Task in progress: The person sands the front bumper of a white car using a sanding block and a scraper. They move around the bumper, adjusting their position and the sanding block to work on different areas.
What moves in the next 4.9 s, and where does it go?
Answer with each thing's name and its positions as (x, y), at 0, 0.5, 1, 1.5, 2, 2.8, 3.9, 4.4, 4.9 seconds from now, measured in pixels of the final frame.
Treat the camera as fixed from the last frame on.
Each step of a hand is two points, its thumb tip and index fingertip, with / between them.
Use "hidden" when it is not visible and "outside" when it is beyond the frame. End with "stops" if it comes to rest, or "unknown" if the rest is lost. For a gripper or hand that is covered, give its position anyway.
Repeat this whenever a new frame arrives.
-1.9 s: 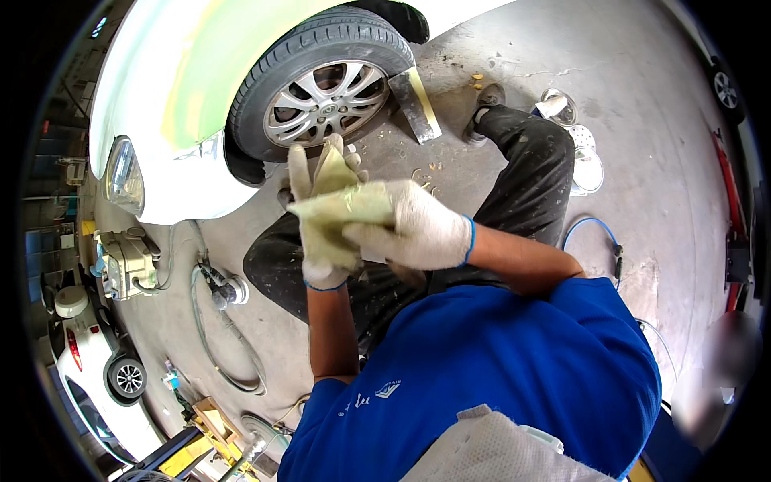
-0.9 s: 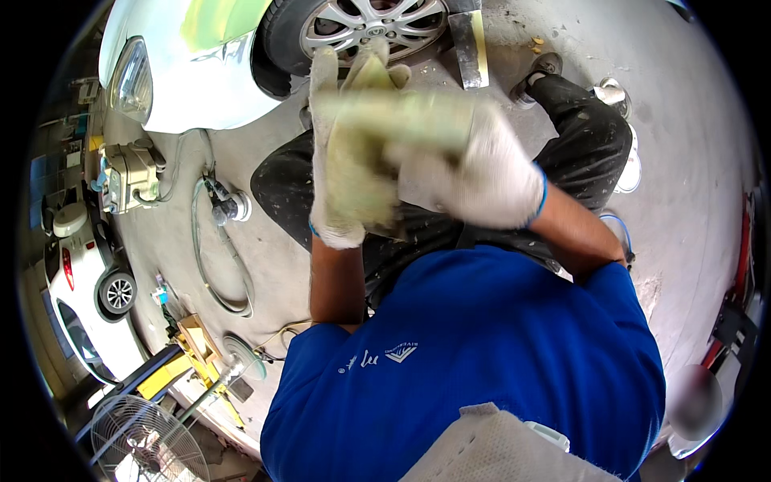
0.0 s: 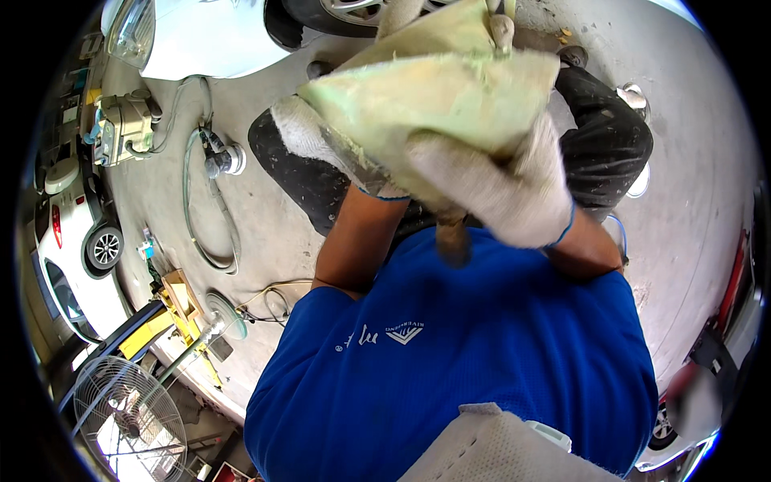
wide putty knife with wooden handle: (436, 111) (447, 105) (484, 83) (524, 68) (502, 55) (495, 42) (507, 69) (525, 54) (525, 71)
flat rectangular filler scraper: (404, 46) (419, 46) (403, 65) (420, 100) (391, 92) (407, 83) (434, 89) (450, 83) (459, 109)
left hand: (362, 78)/(373, 20) (339, 75)/(377, 7) (295, 71)/outside (434, 20)/outside (432, 43)/outside (412, 87)/outside (440, 63)/(393, 0) (488, 163)/(417, 2) (496, 206)/(466, 22)
right hand: (427, 135)/(405, 95) (432, 120)/(413, 89) (465, 105)/(447, 74) (493, 89)/(484, 52) (471, 75)/(465, 51) (473, 53)/(467, 29) (476, 90)/(462, 52) (496, 92)/(470, 56) (527, 71)/(501, 51)

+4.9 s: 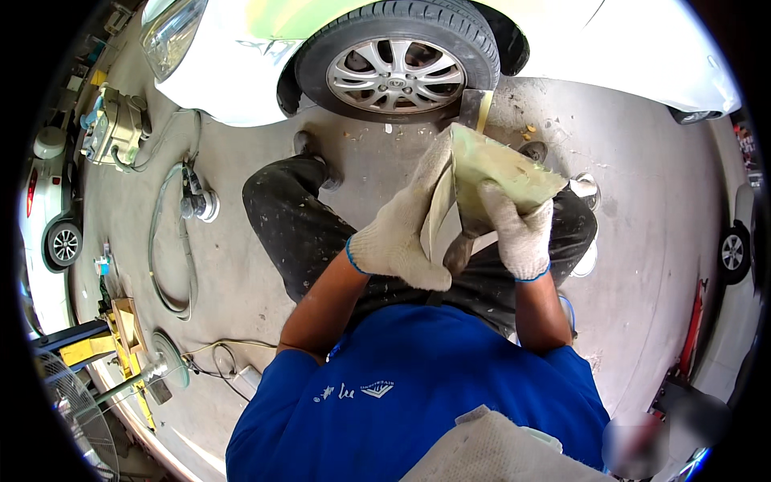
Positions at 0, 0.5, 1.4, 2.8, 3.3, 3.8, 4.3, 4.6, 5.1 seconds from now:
wide putty knife with wooden handle: (492, 181) (475, 197) (492, 194) (449, 216) (460, 193) (440, 203) (438, 205) (441, 192) (464, 183)
flat rectangular filler scraper: (438, 207) (426, 226) (406, 218) (398, 186) (390, 176) (386, 160) (409, 138) (370, 163) (376, 174)
left hand: (459, 284)/(454, 137) (438, 266)/(445, 161) (398, 159)/(414, 123) (387, 141)/(500, 140) (375, 143)/(447, 101) (390, 116)/(416, 103) (379, 168)/(391, 95) (353, 120)/(407, 111) (340, 146)/(406, 111)
right hand: (493, 181)/(476, 163) (467, 214)/(446, 185) (443, 234)/(434, 220) (424, 232)/(410, 206) (439, 205)/(426, 188) (430, 213)/(423, 190) (428, 215)/(426, 188) (426, 202)/(421, 180) (460, 191)/(451, 176)

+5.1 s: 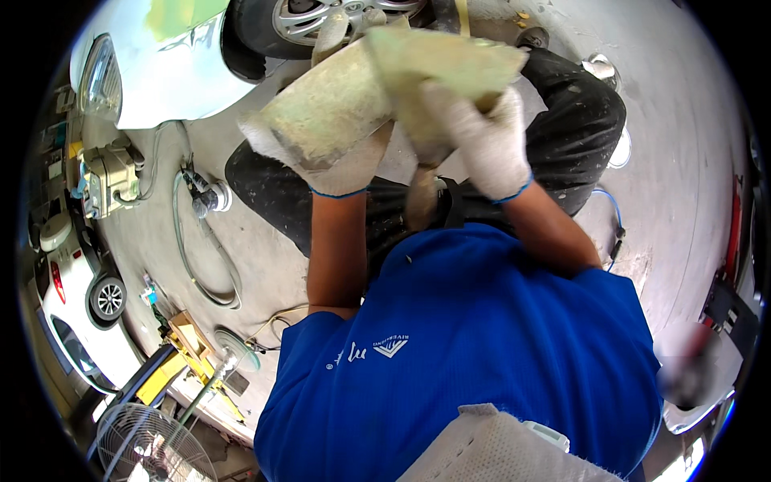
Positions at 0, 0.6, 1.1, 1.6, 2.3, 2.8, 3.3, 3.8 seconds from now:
wide putty knife with wooden handle: (436, 78) (447, 93) (410, 131) (406, 130) (416, 80) (397, 120) (390, 120) (395, 136)
flat rectangular filler scraper: (325, 106) (377, 86) (380, 151) (376, 147) (359, 158) (352, 152) (349, 145) (356, 171)
left hand: (270, 95)/(334, 26) (331, 89)/(360, 73) (420, 165)/(433, 119) (444, 154)/(443, 111) (348, 97)/(370, 64) (340, 100)/(353, 60) (357, 96)/(363, 51) (352, 107)/(357, 52)
right hand: (432, 89)/(417, 76) (460, 104)/(440, 66) (420, 159)/(406, 148) (415, 145)/(400, 130) (401, 125)/(357, 95) (399, 140)/(359, 118) (398, 133)/(378, 111) (396, 162)/(346, 141)

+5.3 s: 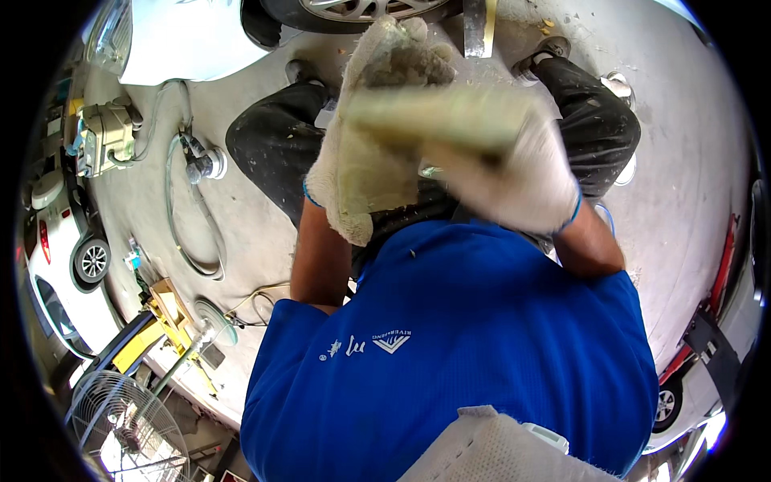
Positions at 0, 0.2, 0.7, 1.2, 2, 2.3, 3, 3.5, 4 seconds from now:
wide putty knife with wooden handle: (436, 120) (465, 69) (468, 72) (426, 134) (413, 146) (426, 108) (462, 73) (476, 47) (447, 88)
flat rectangular filler scraper: (379, 151) (385, 131) (379, 130) (369, 116) (375, 110) (365, 84) (385, 114) (389, 109) (390, 147)
left hand: (387, 86)/(407, 30) (394, 91)/(380, 33) (366, 85)/(385, 52) (372, 80)/(384, 49) (345, 111)/(375, 67) (372, 81)/(389, 45) (406, 99)/(413, 67) (415, 75)/(406, 32) (406, 106)/(411, 62)
right hand: (427, 161)/(385, 137) (453, 86)/(420, 53) (449, 106)/(417, 64) (427, 144)/(390, 125) (417, 164)/(376, 140) (417, 136)/(381, 101) (450, 91)/(426, 65) (463, 67)/(451, 41) (431, 121)/(400, 89)

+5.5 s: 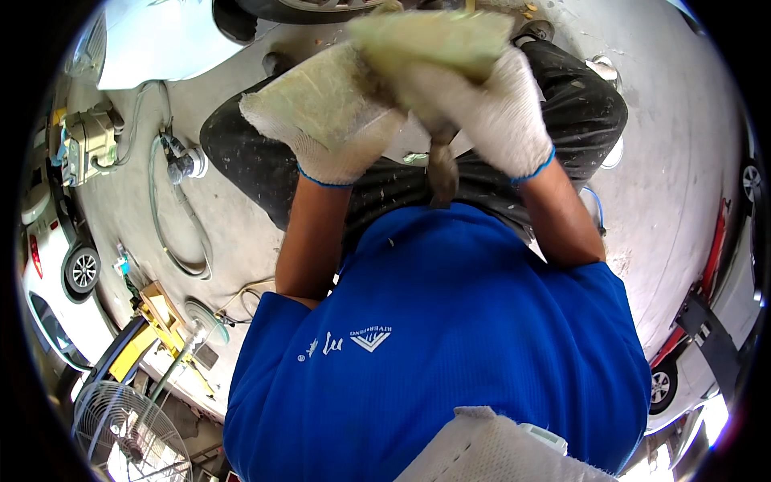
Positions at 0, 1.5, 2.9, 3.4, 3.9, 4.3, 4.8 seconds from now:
wide putty knife with wooden handle: (428, 58) (413, 48) (419, 68) (410, 84) (389, 99) (400, 49) (405, 42)
flat rectangular filler scraper: (323, 99) (354, 65) (344, 49) (354, 48) (356, 64) (347, 69) (353, 60)
left hand: (309, 85)/(368, 42) (371, 48)/(396, 15) (363, 57)/outside (388, 79)/(370, 14) (373, 97)/(373, 29) (358, 99)/(355, 33) (369, 74)/(355, 29)
right hand: (409, 91)/(392, 59) (398, 64)/(393, 47) (401, 80)/(375, 54) (406, 87)/(374, 59) (388, 107)/(354, 83) (373, 99)/(345, 67) (392, 73)/(365, 37)

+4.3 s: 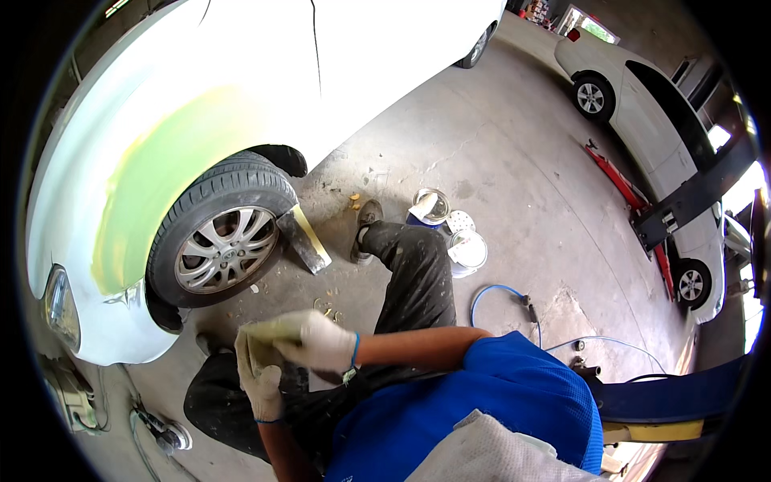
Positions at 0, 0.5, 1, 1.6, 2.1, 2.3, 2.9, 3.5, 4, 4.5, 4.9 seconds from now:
wide putty knife with wooden handle: (277, 330) (278, 323) (285, 348) (290, 362) (301, 327) (303, 328) (314, 359) (315, 362) (316, 312) (310, 371) (293, 371)
flat rectangular filler scraper: (259, 352) (259, 344) (265, 363) (272, 354) (270, 363) (264, 368) (270, 353) (233, 384) (277, 361) (260, 384) (268, 383)
left hand: (273, 369)/(251, 324) (271, 351)/(250, 320) (308, 375)/(271, 327) (305, 379)/(251, 321) (296, 379)/(262, 334) (300, 373)/(242, 322) (289, 359)/(247, 316) (288, 366)/(273, 323) (290, 366)/(268, 327) (208, 353)/(239, 354) (241, 328)/(250, 327)
right hand: (281, 364)/(257, 354) (282, 344)/(257, 332) (295, 369)/(283, 366) (307, 361)/(293, 355) (311, 348)/(297, 337) (312, 339)/(293, 330) (316, 357)/(293, 360) (316, 359)/(303, 363) (320, 325)/(311, 314) (314, 382)/(288, 367) (296, 380)/(283, 371)

